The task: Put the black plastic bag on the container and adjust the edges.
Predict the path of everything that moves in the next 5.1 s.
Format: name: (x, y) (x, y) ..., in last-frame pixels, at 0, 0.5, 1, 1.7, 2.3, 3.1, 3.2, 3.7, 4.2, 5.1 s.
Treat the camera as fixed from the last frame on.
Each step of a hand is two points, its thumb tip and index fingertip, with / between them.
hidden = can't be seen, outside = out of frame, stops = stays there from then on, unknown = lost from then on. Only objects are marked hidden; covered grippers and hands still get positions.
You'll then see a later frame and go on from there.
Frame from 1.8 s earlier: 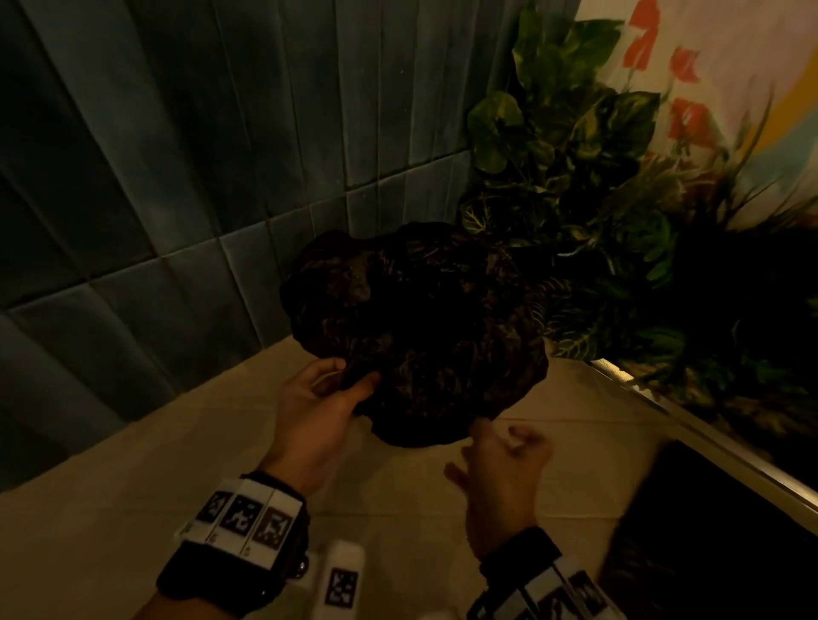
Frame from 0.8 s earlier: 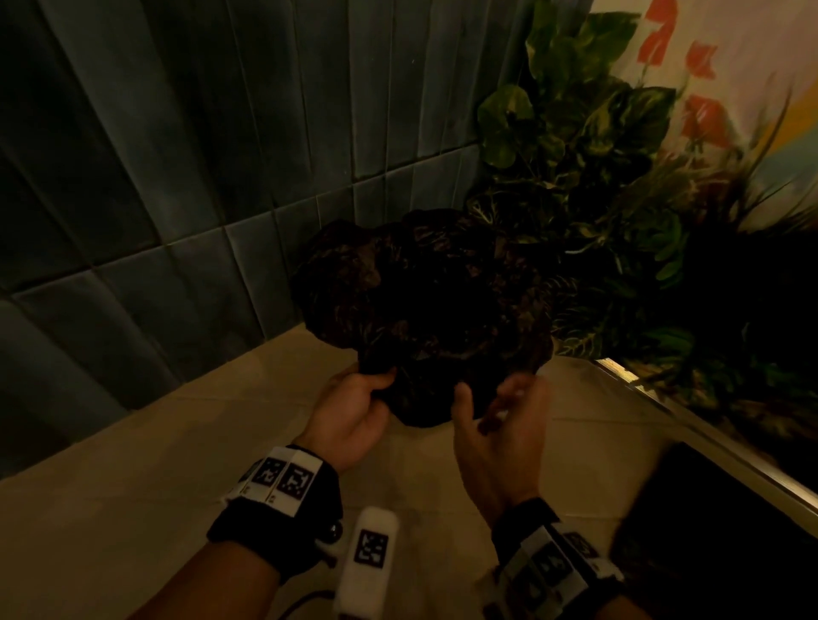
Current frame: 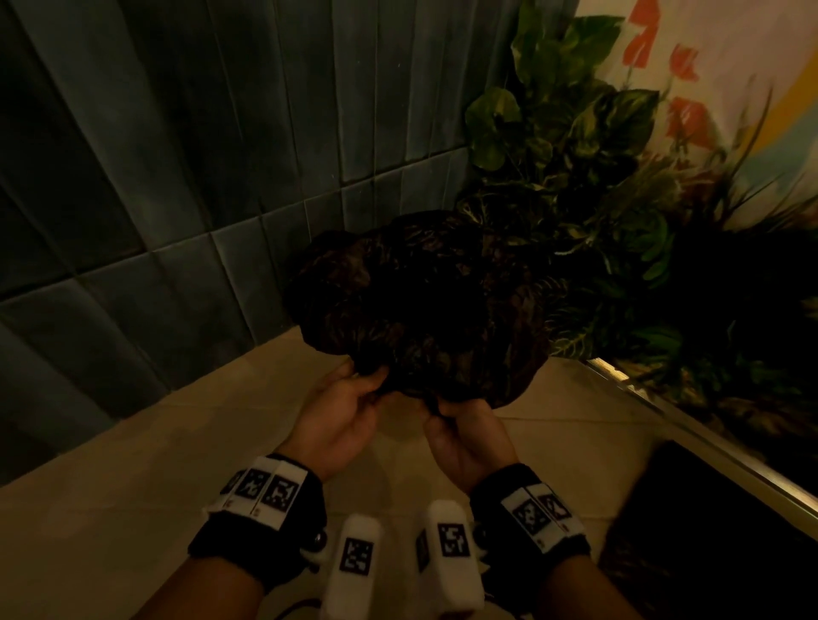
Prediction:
container lined with black plastic bag: (422, 307) (421, 302) (420, 290) (421, 284) (426, 325) (427, 316) (428, 316) (427, 314) (429, 311) (431, 297)
left hand: (390, 366)/(400, 343) (390, 374)/(392, 359) (362, 321)/(379, 318) (435, 351)/(462, 318) (313, 354)/(367, 347) (370, 370)/(374, 353) (374, 376)/(382, 354) (379, 386)/(381, 362) (357, 350)/(361, 339) (376, 355)/(341, 322)
right hand: (426, 404)/(428, 355) (458, 381)/(459, 368) (445, 344)/(443, 345) (448, 363)/(452, 352) (421, 375)/(409, 368) (407, 400)/(421, 384) (414, 411)/(436, 398) (457, 352)/(461, 342) (425, 386)/(437, 353) (420, 344)/(421, 337)

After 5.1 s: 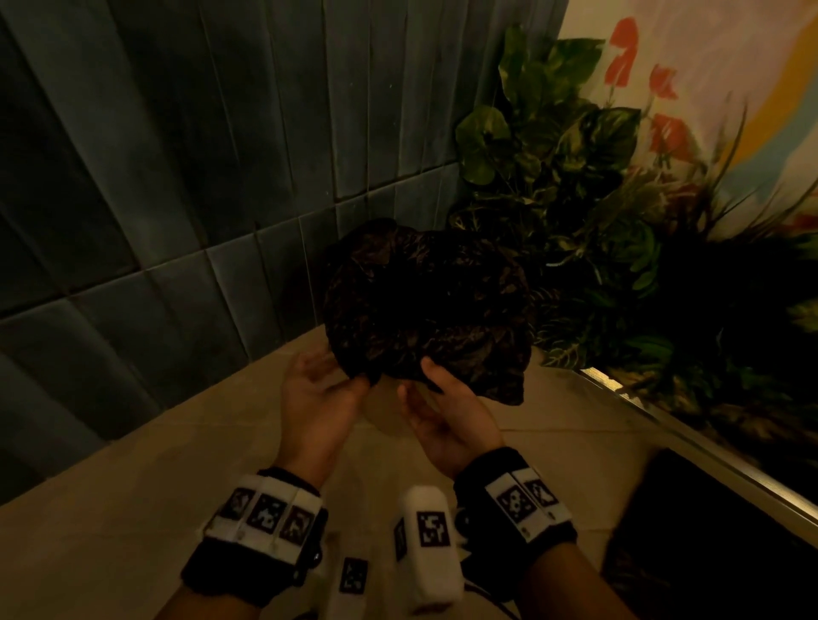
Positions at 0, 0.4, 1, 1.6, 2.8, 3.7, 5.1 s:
container lined with black plastic bag: (427, 311) (431, 310) (426, 318) (427, 340) (409, 347) (408, 333) (407, 339)
left hand: (373, 370)/(338, 337) (397, 385)/(417, 338) (387, 399)/(422, 359) (362, 380)/(366, 369) (370, 409)/(380, 385) (354, 373)/(367, 367) (321, 373)/(356, 362)
right hand: (417, 357)/(417, 351) (425, 370)/(423, 349) (434, 389)/(442, 376) (416, 401)/(417, 372) (478, 417)/(476, 400) (421, 423)/(434, 385) (430, 399)/(433, 420)

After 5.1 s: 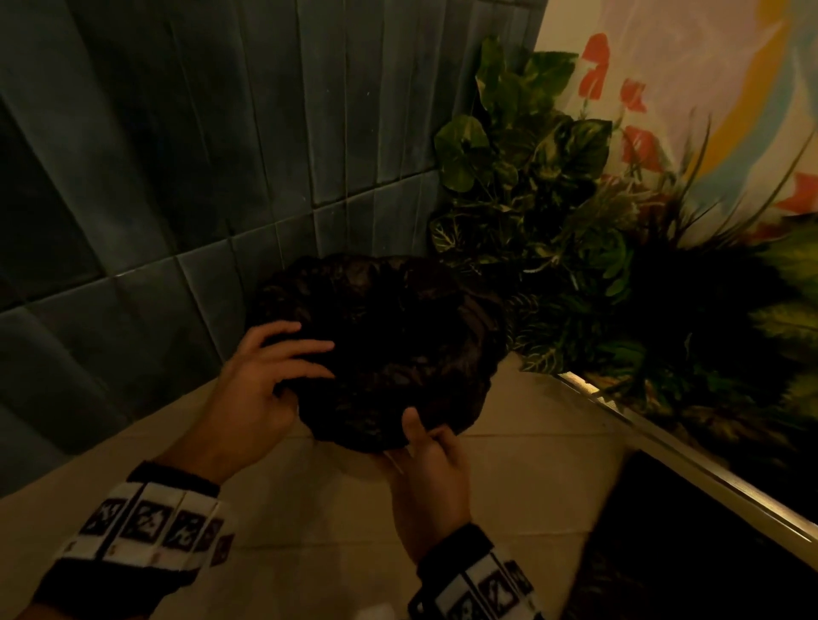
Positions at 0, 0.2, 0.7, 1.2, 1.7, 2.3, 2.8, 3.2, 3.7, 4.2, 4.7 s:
container lined with black plastic bag: (381, 348) (385, 352) (393, 336) (392, 331) (390, 327) (392, 324) (398, 322) (396, 318) (396, 327) (409, 343) (390, 354)
left hand: (293, 383)/(329, 371) (300, 396)/(282, 378) (347, 397)/(351, 376) (351, 403)/(341, 391) (353, 368)/(363, 351) (365, 403)/(366, 356) (355, 415)/(366, 345) (340, 398)/(385, 365) (342, 406)/(380, 371) (299, 367)/(350, 361) (307, 383)/(313, 355)
right hand: (404, 408)/(407, 429) (405, 421)/(422, 447) (409, 408)/(412, 396) (413, 389)/(404, 374) (406, 409)/(407, 370) (407, 365)/(405, 356) (403, 398)/(412, 363) (424, 390)/(458, 384) (416, 389)/(392, 373) (356, 421)/(365, 393) (469, 365)/(491, 377)

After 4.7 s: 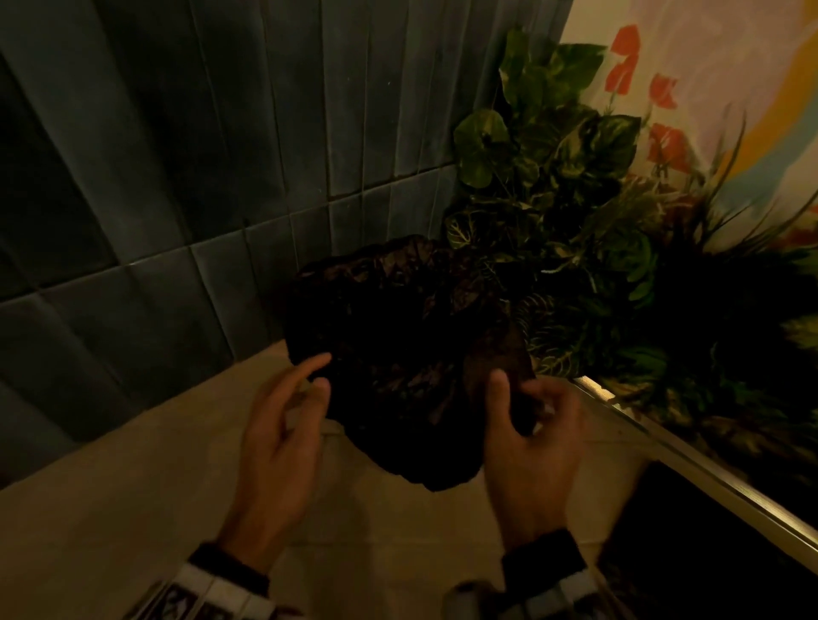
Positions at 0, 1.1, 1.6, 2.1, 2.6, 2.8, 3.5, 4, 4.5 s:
container lined with black plastic bag: (409, 355) (409, 335) (415, 338) (410, 330) (412, 326) (412, 324) (411, 320) (411, 314) (415, 311)
left hand: (322, 383)/(328, 354) (399, 396)/(368, 380) (374, 423)/(381, 373) (359, 400)/(378, 385) (379, 416)/(385, 395) (368, 413)/(387, 385) (372, 413)/(385, 393) (353, 358)/(325, 289) (370, 359)/(385, 366)
right hand: (492, 371)/(514, 383) (403, 414)/(398, 394) (476, 394)/(448, 413) (405, 401)/(400, 376) (414, 420)/(415, 408) (407, 383)/(403, 369) (400, 413)/(413, 382) (403, 376)/(413, 354) (409, 394)/(416, 357)

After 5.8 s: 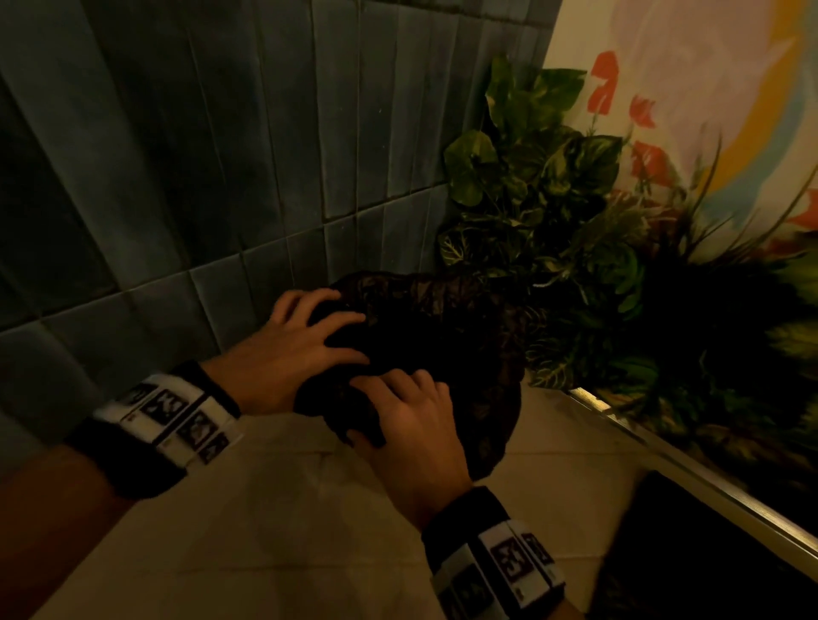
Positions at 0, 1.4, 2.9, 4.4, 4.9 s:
container lined with black plastic bag: (415, 362) (409, 360) (412, 345) (409, 338) (413, 317)
left hand: (324, 396)/(365, 361) (366, 438)/(368, 404) (358, 416)/(360, 393) (368, 403)/(366, 372) (387, 335)/(366, 344)
right hand: (346, 433)/(350, 383) (424, 438)/(432, 406) (430, 405)/(426, 380) (485, 375)/(480, 375) (487, 343)/(521, 308)

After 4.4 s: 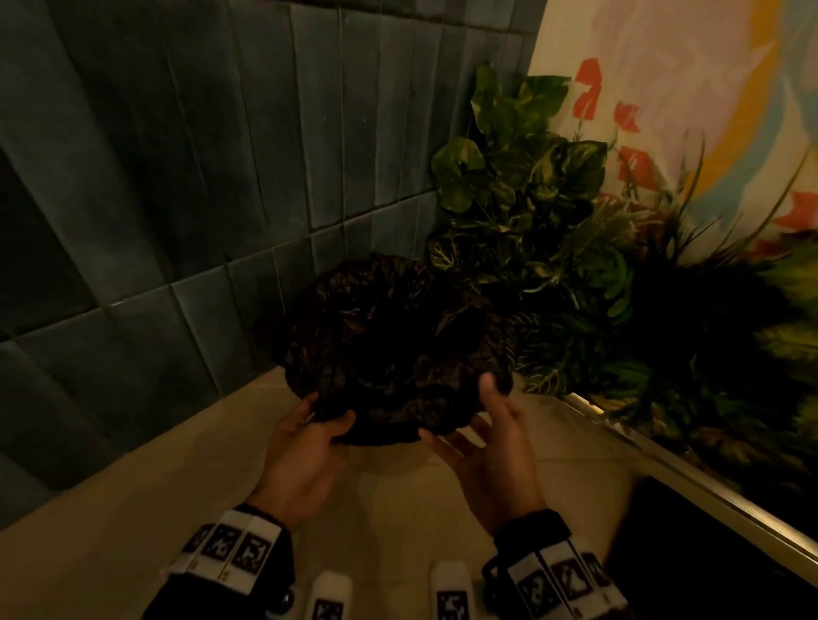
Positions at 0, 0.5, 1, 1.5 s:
container lined with black plastic bag: (396, 349) (400, 327) (403, 274) (427, 237)
left hand: (355, 417)/(354, 384) (373, 347)/(354, 356) (336, 288)/(329, 296) (365, 224)/(362, 224)
right hand: (474, 386)/(469, 385) (475, 352)/(509, 316) (485, 306)/(502, 300) (461, 277)/(464, 277)

